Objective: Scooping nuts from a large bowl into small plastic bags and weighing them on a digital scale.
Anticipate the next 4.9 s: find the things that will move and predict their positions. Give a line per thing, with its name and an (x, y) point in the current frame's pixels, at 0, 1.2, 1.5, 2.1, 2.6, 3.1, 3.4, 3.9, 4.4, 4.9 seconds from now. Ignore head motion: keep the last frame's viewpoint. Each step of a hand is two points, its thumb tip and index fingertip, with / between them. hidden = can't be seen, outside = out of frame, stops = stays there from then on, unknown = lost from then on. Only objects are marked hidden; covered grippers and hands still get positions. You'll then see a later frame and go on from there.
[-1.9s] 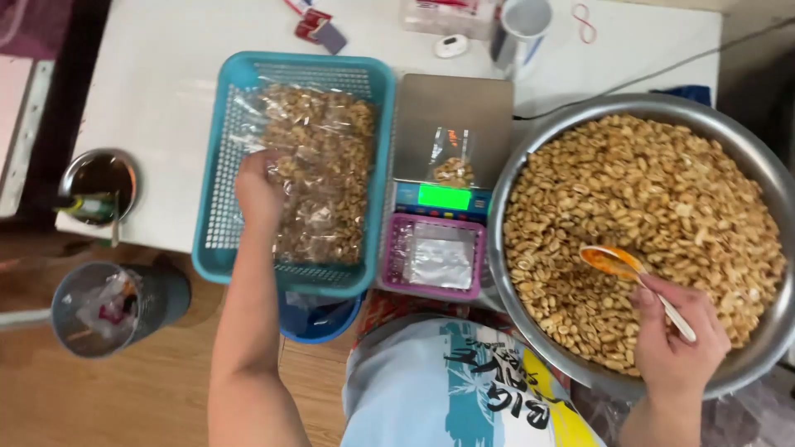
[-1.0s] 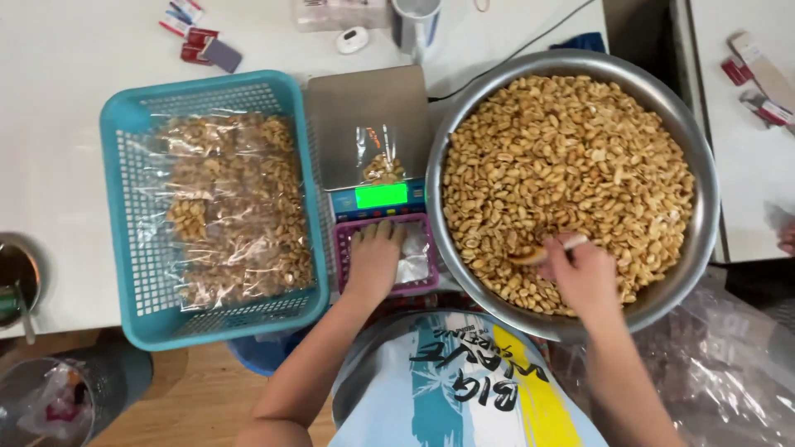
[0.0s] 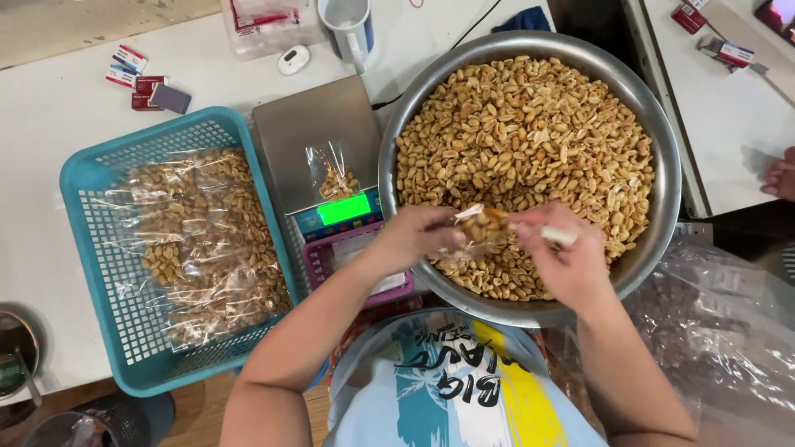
white plastic spoon with orange stain: (522, 225) (491, 232) (509, 232) (545, 222) (517, 236) (495, 258) (512, 277) (517, 286) (526, 253) (503, 258)
small clear plastic bag: (334, 176) (312, 138) (364, 183) (476, 248) (325, 159) (319, 165) (319, 165) (319, 165) (303, 145) (281, 120)
small clear plastic bag: (466, 233) (320, 176) (320, 176) (320, 176) (320, 176) (369, 189) (462, 241) (479, 261) (337, 163) (317, 166)
left hand: (462, 236)/(465, 229) (291, 140)/(296, 137) (374, 209)/(322, 155) (478, 259)/(487, 234) (329, 154)/(316, 154) (355, 168)/(345, 160) (479, 242)/(477, 222) (492, 239)/(491, 233) (323, 147)/(335, 156) (270, 132)/(237, 105)
right hand: (518, 221)/(511, 223) (495, 229)/(493, 232) (517, 227)/(512, 228) (554, 241)/(551, 238) (526, 249)/(522, 250) (497, 260)/(497, 255) (510, 262)/(501, 248) (516, 269)/(493, 253) (530, 248)/(527, 216) (501, 254)/(500, 226)

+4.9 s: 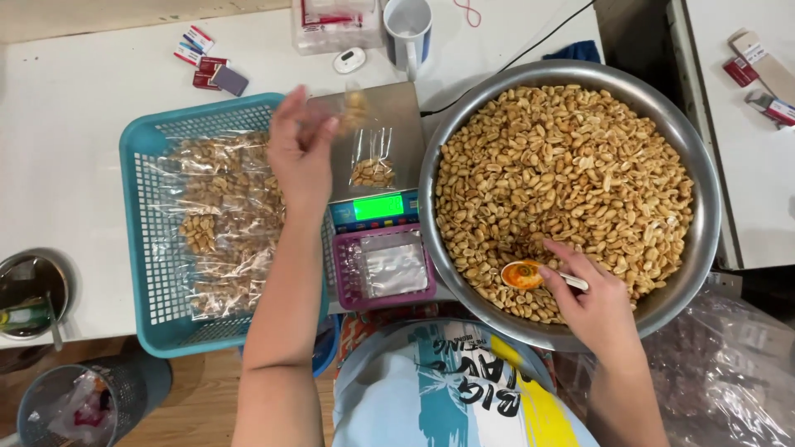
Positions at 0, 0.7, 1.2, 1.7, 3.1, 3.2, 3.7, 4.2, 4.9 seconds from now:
white plastic spoon with orange stain: (540, 276) (548, 291) (561, 278) (552, 277) (546, 267) (538, 253) (541, 245) (567, 256) (628, 240)
small clear plastic bag: (349, 112) (507, 271) (417, 178) (360, 154) stops
small clear plastic bag: (371, 164) (371, 164) (371, 164) (317, 147) hidden hidden hidden hidden hidden
small clear plastic bag: hidden hidden hidden hidden hidden hidden (403, 239) (477, 261) (467, 228)
left hand: (332, 123)/(310, 93) (522, 252)/(523, 248) (417, 183)/(425, 176) (297, 140)/(303, 135) (394, 251)/(394, 248) (392, 249)/(400, 248) (391, 236)/(402, 253) (461, 260)/(457, 261) (463, 221)/(476, 232)
right hand: (538, 271)/(541, 244) (540, 281)/(524, 260) (562, 275)/(567, 234) (554, 280)/(558, 241) (539, 257)/(537, 272) (544, 239)/(533, 246) (560, 239)/(546, 236) (586, 246)/(572, 246) (643, 259)/(639, 253)

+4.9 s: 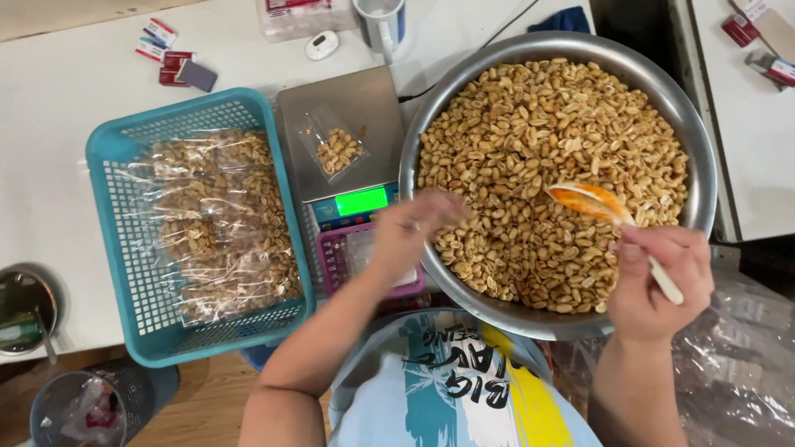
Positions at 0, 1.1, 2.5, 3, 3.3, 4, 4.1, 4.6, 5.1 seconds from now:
white plastic spoon with orange stain: (619, 222) (496, 237) (507, 275) (574, 237) (561, 238) (538, 236) (544, 244) (548, 280) (530, 240)
small clear plastic bag: (334, 147) (317, 106) (379, 198) (473, 247) (475, 257) (188, 234) (183, 232) hidden hidden
small clear plastic bag: (450, 217) (344, 157) stops
left hand: (445, 210)/(460, 221) (296, 108)/(304, 106) (402, 223)/(377, 182) (468, 274)/(480, 224) (483, 269)/(487, 225) (207, 228)/(193, 222) (205, 226)/(185, 224) (393, 264)/(388, 232) (367, 243)/(376, 247)
right hand: (634, 242)/(631, 235) (498, 246)/(494, 243) (513, 275)/(505, 273) (587, 250)/(582, 236) (565, 260)/(569, 253) (547, 243)/(551, 228) (552, 247)/(557, 235) (557, 267)/(554, 283) (545, 228)/(536, 229)

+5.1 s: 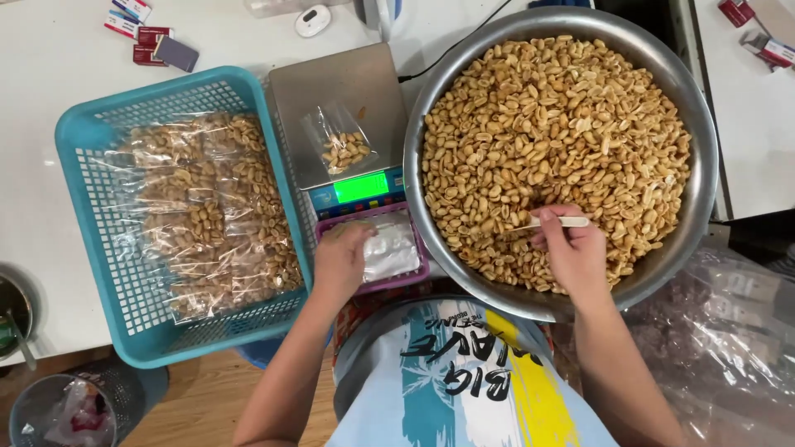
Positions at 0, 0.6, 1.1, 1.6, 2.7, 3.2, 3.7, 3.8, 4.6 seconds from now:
white plastic spoon with orange stain: (532, 225) (549, 225) (538, 231) (558, 229) (594, 200) (570, 208) (546, 220) (534, 226) (521, 230)
small clear plastic bag: (342, 144) (342, 144) (342, 144) (342, 144) (342, 144) (342, 144) (312, 110) (305, 102) (370, 171)
small clear plastic bag: hidden (438, 252) (389, 237) (441, 230) (506, 243) (511, 245) (330, 122) (347, 138) (347, 138)
left hand: (364, 232)/(374, 236) (434, 246)/(434, 250) (384, 232)/(390, 244) (429, 230)/(422, 234) (501, 204)/(527, 201) (514, 234)/(527, 227) (314, 109)/(306, 104) (286, 95)/(275, 80) (394, 194)/(344, 133)
right hand: (547, 212)/(538, 213) (571, 212)/(558, 215) (553, 219)/(545, 220) (577, 216)/(563, 216) (587, 230)/(569, 225) (543, 232)/(549, 227) (560, 220)/(540, 213) (550, 227)/(531, 220) (536, 222)/(519, 225)

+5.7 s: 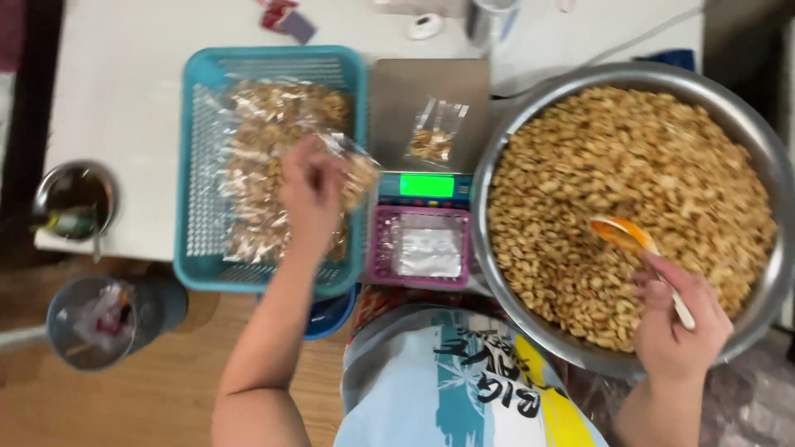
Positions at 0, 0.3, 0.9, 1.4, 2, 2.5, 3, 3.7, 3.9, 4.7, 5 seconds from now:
white plastic spoon with orange stain: (646, 255) (626, 248) (608, 294) (586, 255) (623, 267) (680, 271) (578, 276) (580, 266) (573, 266) (645, 268) (644, 267)
small clear plastic bag: (349, 171) (266, 179) hidden hidden hidden hidden hidden hidden hidden hidden hidden
small clear plastic bag: (434, 138) (434, 138) (434, 138) (434, 138) (434, 138) (434, 138) (434, 138) (462, 113) (472, 147) (551, 271) (456, 154)
small clear plastic bag: hidden hidden hidden hidden (518, 253) (561, 264) (434, 119) (457, 153) (457, 153) (457, 153) (456, 134)
left hand: (330, 166)/(316, 141) (288, 185)/(279, 175) (433, 252)/(434, 234) (419, 230)/(430, 231) (513, 245)/(513, 242) (562, 259)/(582, 252) (443, 119)/(432, 105) (459, 123)/(422, 90) (479, 179)/(467, 128) (549, 279)/(565, 262) (463, 143)/(467, 152)
right hand: (658, 279)/(652, 259) (638, 271)/(642, 250) (608, 290)/(612, 300) (609, 253)/(590, 248) (657, 264)/(631, 260) (693, 299)/(685, 293) (581, 278)/(579, 275) (591, 266)/(582, 261) (585, 264)/(578, 261) (646, 291)/(644, 286) (646, 285)/(646, 280)

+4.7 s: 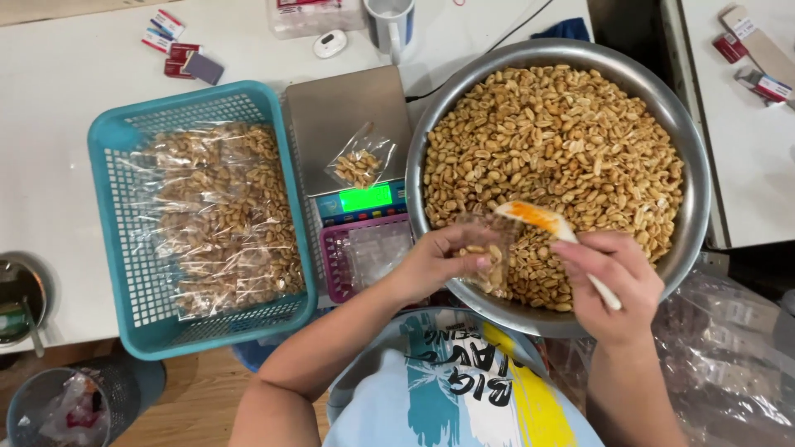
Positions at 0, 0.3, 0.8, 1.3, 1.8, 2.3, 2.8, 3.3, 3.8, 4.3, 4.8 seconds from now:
white plastic spoon with orange stain: (562, 232) (564, 231) (532, 243) (520, 270) (538, 266) (535, 252) (566, 271) (534, 267) (532, 238) (531, 236) (567, 245)
small clear plastic bag: (487, 255) (376, 163) (365, 157) stops
small clear plastic bag: (360, 161) (354, 144) (343, 115) (472, 229) (464, 232) (237, 239) hidden hidden hidden hidden hidden
small clear plastic bag: hidden hidden hidden hidden hidden hidden hidden hidden (371, 226) (403, 230) (471, 250)
left hand: (485, 262)/(498, 243) (378, 151)/(386, 159) (327, 113)/(319, 103) (483, 221)/(482, 207) (465, 215)/(467, 215) (228, 242)/(244, 227) (271, 214)/(254, 208) (384, 244)/(382, 236) (356, 226)/(365, 245) (395, 227)/(400, 247) (455, 252)/(446, 255)
right hand: (568, 254)/(563, 250) (571, 247)/(568, 243) (536, 253)/(532, 252) (522, 260)/(514, 245) (540, 260)/(535, 223) (542, 256)/(534, 237) (561, 263)/(579, 290) (525, 261)/(532, 269) (549, 229)/(537, 230) (551, 230)/(539, 228) (591, 236)/(573, 235)

